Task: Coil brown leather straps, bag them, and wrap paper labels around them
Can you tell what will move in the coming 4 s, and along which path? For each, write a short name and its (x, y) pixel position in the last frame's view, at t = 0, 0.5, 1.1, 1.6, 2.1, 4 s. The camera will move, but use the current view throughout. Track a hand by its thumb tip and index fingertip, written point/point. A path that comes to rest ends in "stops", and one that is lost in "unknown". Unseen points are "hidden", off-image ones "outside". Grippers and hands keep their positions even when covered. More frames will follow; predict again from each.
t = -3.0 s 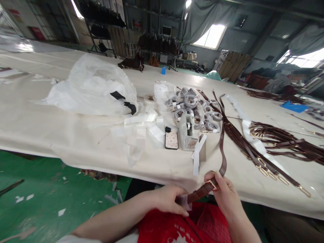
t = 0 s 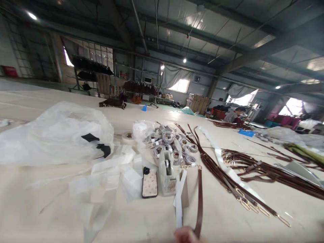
brown leather strap: hidden (203, 233) (220, 209) (257, 215) outside outside
clear plastic sleeve: hidden hidden hidden (244, 231) outside outside

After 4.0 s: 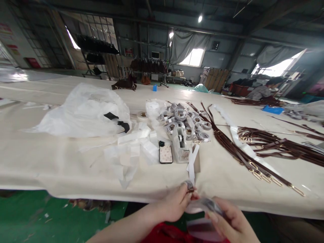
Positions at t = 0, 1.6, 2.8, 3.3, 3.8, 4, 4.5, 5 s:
brown leather strap: (201, 202) (184, 198) (182, 188) (197, 206) (188, 198) (191, 198) (191, 214) (183, 223)
clear plastic sleeve: (204, 204) (185, 193) (184, 192) (194, 212) (190, 203) (192, 204) (192, 215) (184, 223)
left hand: (195, 193)/(197, 196) (179, 172)/(191, 203) (169, 157)/(180, 159) (201, 206)/(195, 221) (182, 174)/(195, 190) (181, 176)/(192, 191) (191, 193)/(193, 194) (180, 209)/(179, 219)

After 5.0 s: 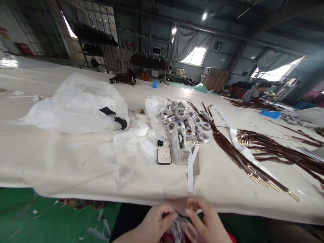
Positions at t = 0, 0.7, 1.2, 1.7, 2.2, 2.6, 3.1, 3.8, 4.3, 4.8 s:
brown leather strap: (181, 229) outside outside outside outside outside outside outside (174, 240) outside
clear plastic sleeve: (182, 229) (178, 241) outside outside outside outside outside outside outside outside
white paper label strip: (190, 175) (193, 166) (191, 191) outside (187, 227) (192, 225) (182, 216) (180, 224) (173, 221) (179, 237)
left hand: (179, 215)/(176, 224) (180, 217)/(180, 227) (181, 215)/(182, 227) (183, 216)/(183, 228) (186, 223)/(183, 240) (188, 233)/outside (179, 225)/(180, 232) (181, 242)/(181, 224) (178, 230)/(181, 217) (182, 233)/(184, 230)
right hand: (188, 213)/(185, 206) (201, 185)/(196, 178) unknown

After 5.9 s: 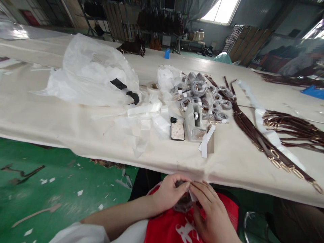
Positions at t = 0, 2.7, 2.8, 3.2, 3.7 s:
brown leather strap: (184, 199) hidden (185, 168) (188, 164) (187, 163)
clear plastic sleeve: (184, 202) hidden (190, 165) (190, 166) (190, 163)
white paper label strip: (192, 193) hidden (184, 169) (190, 164) (187, 160)
right hand: (199, 207)/(188, 187) (206, 139)/(205, 145) (212, 143)/(211, 148) (199, 175)/(196, 184) (190, 169)/(191, 180)

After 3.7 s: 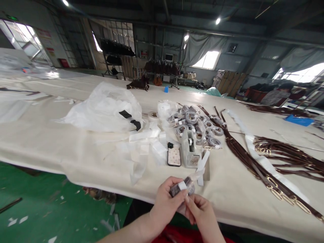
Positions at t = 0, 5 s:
clear plastic sleeve: (139, 167) (177, 201)
left hand: (186, 189)/(182, 184) (172, 174)/(179, 177)
right hand: (185, 196)/(187, 211) (176, 230)/(181, 235)

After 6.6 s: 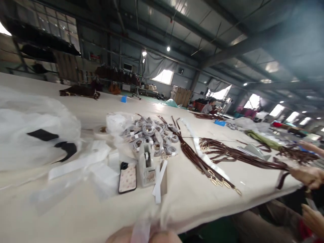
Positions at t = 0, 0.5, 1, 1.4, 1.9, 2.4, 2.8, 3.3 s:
clear plastic sleeve: hidden hidden (148, 242) outside outside outside outside outside
brown leather strap: hidden (196, 157) (192, 171) (195, 190) (185, 192) (176, 190) (178, 183) (170, 187)

